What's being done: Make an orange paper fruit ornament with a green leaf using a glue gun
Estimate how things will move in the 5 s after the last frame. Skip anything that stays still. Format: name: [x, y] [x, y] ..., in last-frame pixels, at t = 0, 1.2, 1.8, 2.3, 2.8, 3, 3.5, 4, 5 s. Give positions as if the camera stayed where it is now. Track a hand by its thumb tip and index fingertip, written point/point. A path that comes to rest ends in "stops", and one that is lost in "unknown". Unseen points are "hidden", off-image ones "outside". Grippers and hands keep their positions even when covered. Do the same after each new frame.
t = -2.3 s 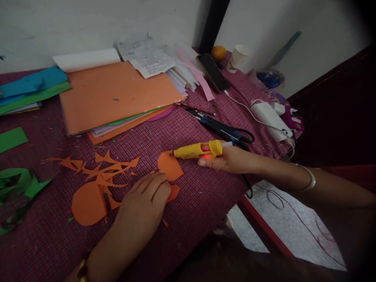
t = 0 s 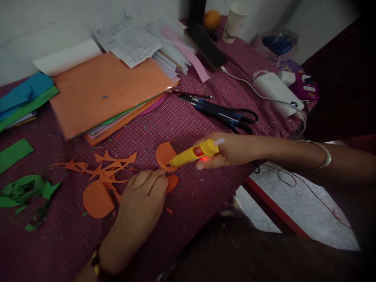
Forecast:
yellow hot glue gun: [197, 152] [191, 133] [194, 126] stops
stack of rounded orange paper cutouts: [170, 183] [131, 172] [132, 197] [136, 209] [145, 193] [138, 185] [70, 218] [131, 195] [134, 192]
rounded orange paper cutout: hidden hidden hidden hidden [158, 171] [159, 164] [161, 152] [163, 162] [168, 144]
left hand: [165, 183]/[168, 184] [134, 163]/[137, 158] [133, 163]/[144, 191] [133, 170]/[143, 193] [140, 171]/[151, 166] [147, 176]/[141, 169] [117, 189]/[103, 176] [139, 174]/[129, 149] [132, 181]/[133, 167]
right hand: [194, 170]/[191, 166] [193, 143]/[193, 127] [177, 180]/[181, 170] [128, 220]/[154, 198] [163, 177]/[173, 181] [169, 161]/[180, 166] [165, 146]/[174, 151] [166, 156]/[174, 159] [171, 146]/[174, 142]

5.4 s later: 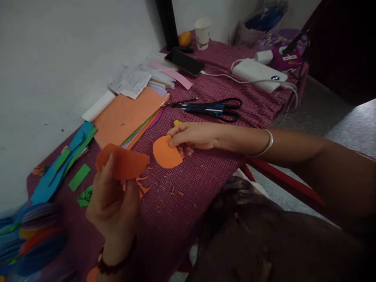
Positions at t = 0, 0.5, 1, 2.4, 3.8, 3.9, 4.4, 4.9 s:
yellow hot glue gun: [178, 124] [178, 124] [178, 124] [185, 133] [193, 126] [193, 127] stops
stack of rounded orange paper cutouts: [147, 171] [147, 167] [146, 173] [167, 181] stops
right hand: [169, 149]/[173, 147] [165, 152]/[170, 152] [168, 152]/[168, 152] [197, 137]/[181, 127] [196, 139]/[190, 136] [197, 140]/[191, 137] [197, 141]/[194, 141] [198, 140]/[194, 139]

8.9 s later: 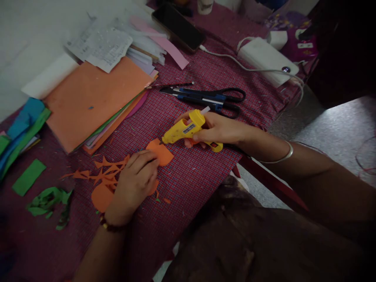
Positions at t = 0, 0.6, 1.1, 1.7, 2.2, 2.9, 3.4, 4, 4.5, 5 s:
yellow hot glue gun: [187, 128] [189, 137] [182, 142] [180, 145] [168, 133] [170, 137] [188, 117] [190, 117] [191, 120] [191, 121]
stack of rounded orange paper cutouts: [153, 186] [153, 186] [153, 186] [153, 186] [153, 186] [153, 186] [143, 185] [143, 184] [144, 185] [142, 182]
left hand: [155, 166]/[162, 163] [150, 172]/[162, 165] [163, 184]/[171, 172] [166, 186]/[171, 172] [166, 186]/[172, 173] [169, 186]/[173, 172] [140, 196]/[141, 181] [145, 191]/[145, 177] [136, 187]/[150, 168] [136, 185]/[137, 159]
right hand: [189, 141]/[183, 136] [186, 149]/[177, 135] [181, 155]/[172, 143] [180, 160]/[166, 147] [169, 148]/[160, 138] [169, 154]/[159, 141] [185, 117]/[185, 126] [183, 121]/[186, 128] [185, 126]/[188, 132] [186, 128]/[186, 132]

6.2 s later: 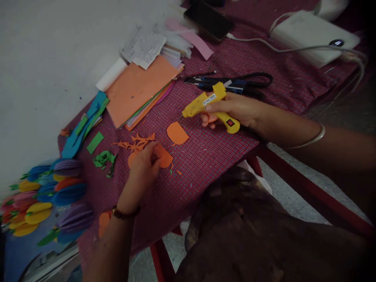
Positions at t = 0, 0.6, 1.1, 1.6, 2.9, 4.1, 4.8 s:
yellow hot glue gun: [207, 103] [206, 106] [207, 104] [217, 89] [200, 95] [204, 106] [206, 109]
rounded orange paper cutout: hidden hidden hidden hidden [153, 135] [161, 141] [153, 133]
left hand: [158, 159]/[160, 144] [156, 160]/[156, 138] [157, 160]/[153, 144] [158, 161]/[152, 144] [153, 132]/[148, 120] [153, 145]/[151, 135] [148, 140]/[142, 132]
right hand: [200, 108]/[205, 115] [197, 99]/[198, 113] [200, 99]/[197, 111] [213, 105]/[207, 114] [195, 109]/[193, 115] [201, 118]/[207, 124] [204, 121]/[209, 126]

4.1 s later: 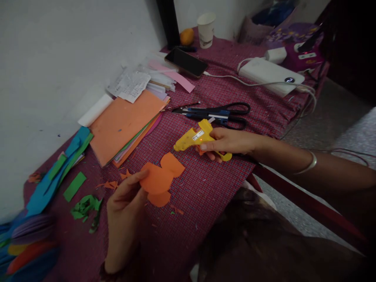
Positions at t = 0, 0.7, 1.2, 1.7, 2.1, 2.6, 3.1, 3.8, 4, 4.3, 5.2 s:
rounded orange paper cutout: [156, 179] [147, 172] [150, 175] [162, 185] [143, 178] [154, 183] [163, 168] [171, 164] stops
left hand: [148, 185]/[144, 173] [141, 182]/[134, 173] [145, 183]/[146, 177] [154, 191]/[150, 177] [143, 185]/[147, 177] [152, 190]/[153, 186] [158, 186]/[163, 179] [163, 179]/[167, 175] [165, 179]/[169, 174] stops
right hand: [196, 150]/[202, 154] [199, 153]/[204, 155] [199, 154]/[204, 156] [200, 155]/[206, 156] [200, 154]/[205, 156] [200, 154]/[207, 155] [201, 156]/[210, 156] [202, 157]/[209, 157] stops

